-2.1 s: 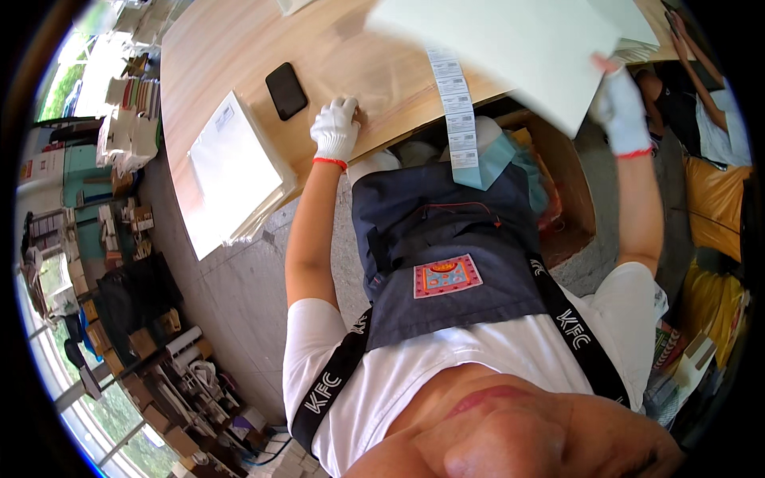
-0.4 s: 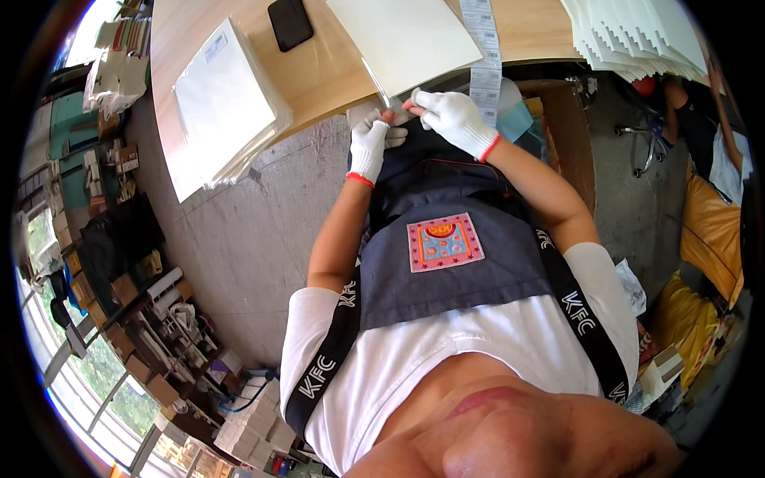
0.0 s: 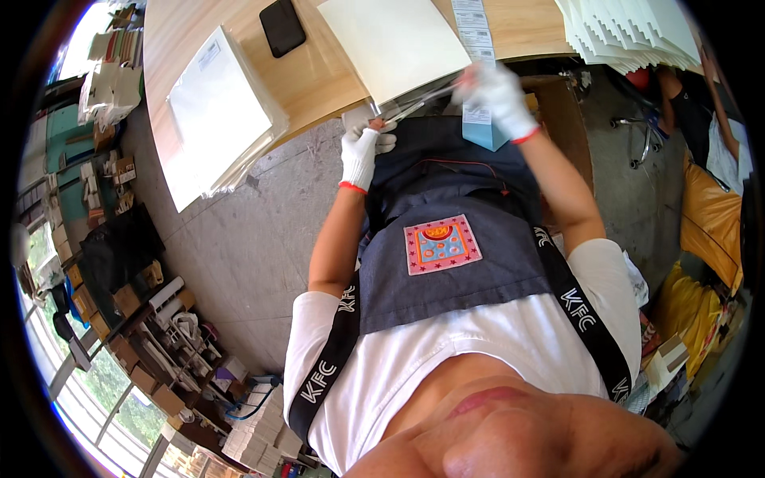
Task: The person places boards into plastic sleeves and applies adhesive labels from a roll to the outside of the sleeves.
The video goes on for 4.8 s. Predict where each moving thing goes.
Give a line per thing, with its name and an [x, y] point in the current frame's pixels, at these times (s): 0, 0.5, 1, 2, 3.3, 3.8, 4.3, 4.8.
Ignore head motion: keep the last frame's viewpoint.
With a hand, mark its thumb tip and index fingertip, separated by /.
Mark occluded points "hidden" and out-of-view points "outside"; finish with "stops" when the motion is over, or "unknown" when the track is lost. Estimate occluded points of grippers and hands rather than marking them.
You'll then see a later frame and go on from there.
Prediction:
cream white board: [394, 42] [396, 39] [387, 52] [388, 50] [222, 103] [215, 108] stops
cream white board: hidden hidden hidden hidden hidden hidden [668, 35] [447, 92]
clear plastic sleeve: [394, 45] [396, 42] [387, 52] [388, 50] [222, 103] [215, 108] stops
long strip of labels on blue backing: [476, 42] [476, 42] [490, 52] [482, 11] stops
small white barcode label: hidden hidden hidden [406, 17] [208, 47] stops
left hand: [377, 120]/[384, 125] [385, 117]/[388, 108] [358, 116]/[354, 113] [430, 108]/[435, 112] [202, 192]/[199, 182] [353, 120]/[354, 103] [374, 59]/[372, 45] [346, 49]/[354, 37]
right hand: [481, 84]/[478, 82] [487, 88]/[488, 72] [485, 65]/[490, 54] [421, 2]/outside [317, 67]/[318, 78] [684, 65]/[670, 52] unknown

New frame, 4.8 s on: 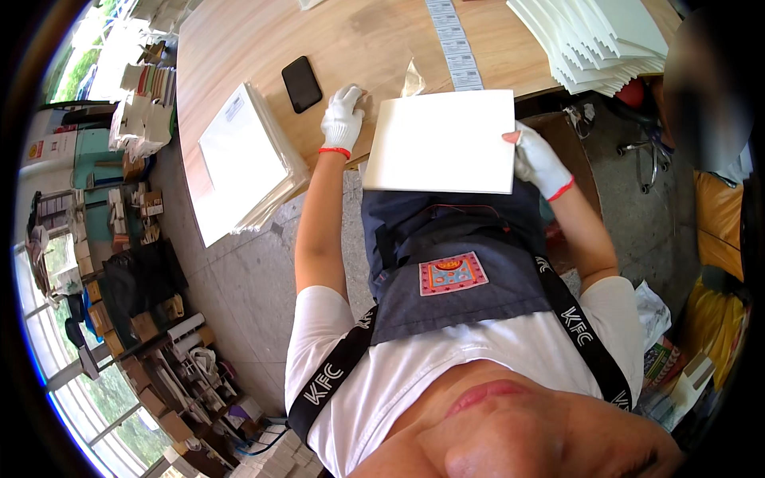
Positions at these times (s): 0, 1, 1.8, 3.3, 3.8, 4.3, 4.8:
cream white board: [442, 141] [453, 114] [407, 96] [403, 106] [397, 109] stops
clear plastic sleeve: [394, 72] [370, 71] [407, 101] [402, 112] [397, 113] stops
long strip of labels on blue backing: [455, 45] [455, 45] [455, 45] [455, 45] [455, 45] [455, 45] [494, 102]
left hand: [355, 108]/[361, 96] [396, 117]/[400, 110] [395, 171]/[403, 176] [376, 181]/[381, 182] [388, 184]/[390, 176] [375, 175]/[373, 171] [487, 148]/[491, 149]
right hand: [505, 130]/[490, 117] [504, 149]/[496, 138] [416, 172]/[416, 167] [576, 189]/[579, 181] [462, 147]/[460, 137] [485, 118]/[492, 108] [517, 162]/[527, 159]

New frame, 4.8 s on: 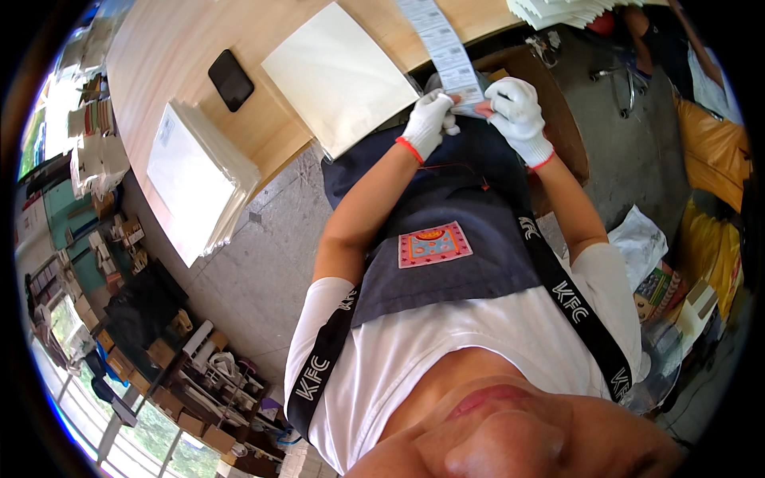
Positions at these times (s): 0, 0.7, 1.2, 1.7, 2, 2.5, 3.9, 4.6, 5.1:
cream white board: [339, 80] [335, 75] [255, 107] [190, 172] [188, 181] stops
cream white board: hidden hidden hidden hidden hidden outside [384, 55] [344, 54] [343, 62]
clear plastic sleeve: [339, 80] [335, 75] [255, 107] [190, 172] [188, 181] stops
clear plastic sleeve: hidden hidden hidden hidden hidden hidden [286, 39] [344, 60] [345, 67]
long strip of labels on blue backing: [447, 54] [412, 3] stops
small white barcode label: [470, 108] [329, 27] [248, 64] [162, 131] stops
left hand: [449, 99]/[453, 100] [336, 142]/[337, 141] [258, 183]/[249, 171] [197, 243]/[191, 233] [249, 243]/[236, 239] [320, 112]/[310, 93] [327, 77]/[329, 69] [353, 135]/[360, 134] [340, 144]/[351, 144]
right hand: [485, 112]/[496, 107] [330, 15]/outside [344, 92]/[344, 103] [229, 141]/[253, 149] outside unknown

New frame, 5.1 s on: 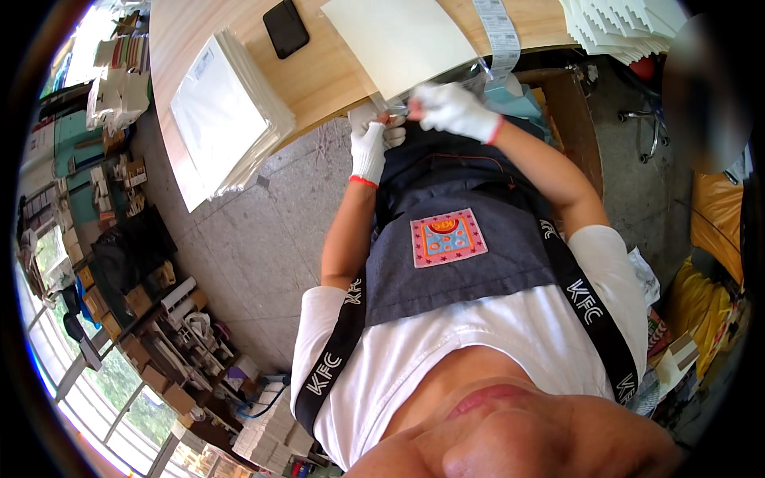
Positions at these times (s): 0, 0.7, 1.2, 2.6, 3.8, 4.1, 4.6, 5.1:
cream white board: [399, 39] [396, 41] [389, 52] [389, 50] [215, 112] stops
cream white board: hidden hidden hidden hidden [668, 21] [661, 23] outside [461, 52]
clear plastic sleeve: [399, 45] [396, 45] [389, 52] [389, 50] [215, 112] stops
small white barcode label: hidden hidden hidden [383, 3] [199, 61] stops
left hand: [381, 115]/[391, 119] [385, 119]/[386, 111] [388, 122]/[387, 114] [369, 113]/[371, 110] [334, 161]/[331, 151] [365, 100]/[366, 87] [369, 53]/[363, 37] [362, 48]/[366, 37]
right hand: [431, 102]/[430, 98] [476, 84]/[465, 71] [515, 71]/[524, 68] outside [686, 61]/[680, 54] unknown

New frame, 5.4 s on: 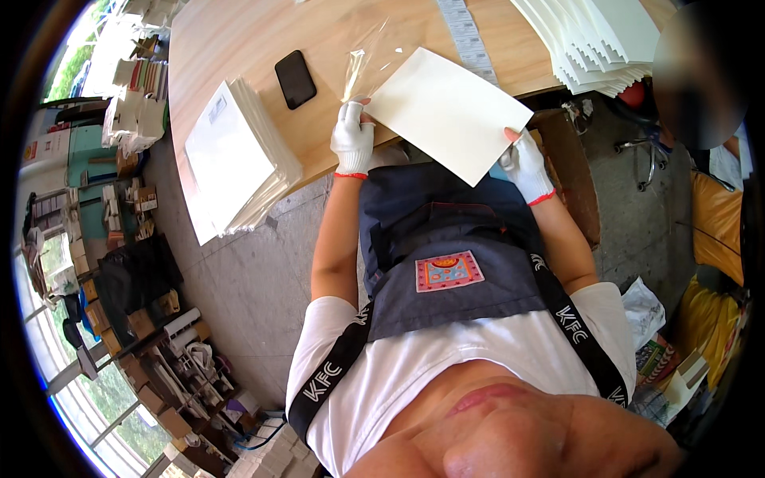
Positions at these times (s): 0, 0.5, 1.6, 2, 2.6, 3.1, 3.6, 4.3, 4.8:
cream white board: [449, 114] [465, 121] [447, 120] [408, 81] [407, 88] [401, 97] [408, 97] [405, 94] [404, 100]
clear plastic sleeve: [382, 57] [392, 65] [410, 83] [412, 87] [409, 94] [404, 102] stops
left hand: [364, 119]/[368, 109] [381, 129]/[383, 109] [414, 135]/[422, 128] [419, 154]/[425, 151] [388, 162]/[396, 163] [390, 162]/[392, 166] [401, 163]/[403, 167] [395, 166]/[401, 171] [384, 172]/[391, 177]
right hand: [507, 128]/[500, 121] [528, 133]/[519, 123] [501, 147]/[496, 139] [453, 147]/[439, 145] [420, 164]/[418, 160] [495, 132]/[499, 137] [442, 163]/[431, 155] [417, 168]/[418, 161] [582, 128]/[579, 128]

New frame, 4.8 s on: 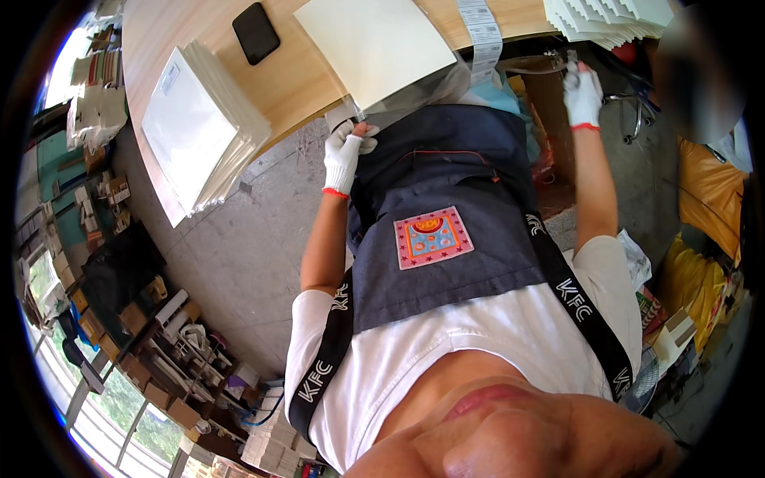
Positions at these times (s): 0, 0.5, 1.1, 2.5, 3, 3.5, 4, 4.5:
cream white board: [375, 45] [364, 42] [365, 50] [366, 45] [170, 124] [189, 117] stops
clear plastic sleeve: [378, 51] [365, 46] [365, 50] [366, 45] [170, 124] [189, 117] stops
long strip of labels on blue backing: [483, 36] [483, 36] [478, 34] outside stops
small white barcode label: hidden hidden hidden outside [146, 67] hidden hidden hidden
left hand: [358, 123]/[366, 127] [365, 125]/[371, 111] [388, 119]/[390, 108] [346, 106]/[349, 100] [171, 205]/[166, 192] [197, 66]/[172, 35] outside outside
right hand: [571, 74]/[568, 74] [450, 74]/[440, 61] [491, 78]/[492, 66] outside [225, 100]/[240, 103] [322, 25]/[322, 34] outside outside

